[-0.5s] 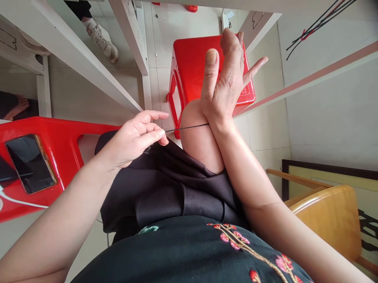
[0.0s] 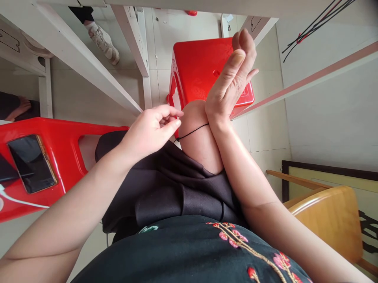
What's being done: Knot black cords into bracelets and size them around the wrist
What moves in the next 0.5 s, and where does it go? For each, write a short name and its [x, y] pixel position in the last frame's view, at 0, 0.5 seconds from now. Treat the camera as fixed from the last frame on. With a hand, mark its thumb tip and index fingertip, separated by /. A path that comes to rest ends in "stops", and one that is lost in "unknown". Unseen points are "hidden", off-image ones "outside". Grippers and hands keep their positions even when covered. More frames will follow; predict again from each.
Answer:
thin black cord: [186, 135] [210, 126]
left hand: [180, 123]/[182, 117] [211, 123]/[211, 123]
right hand: [242, 61]/[238, 32] [267, 69]/[270, 33]

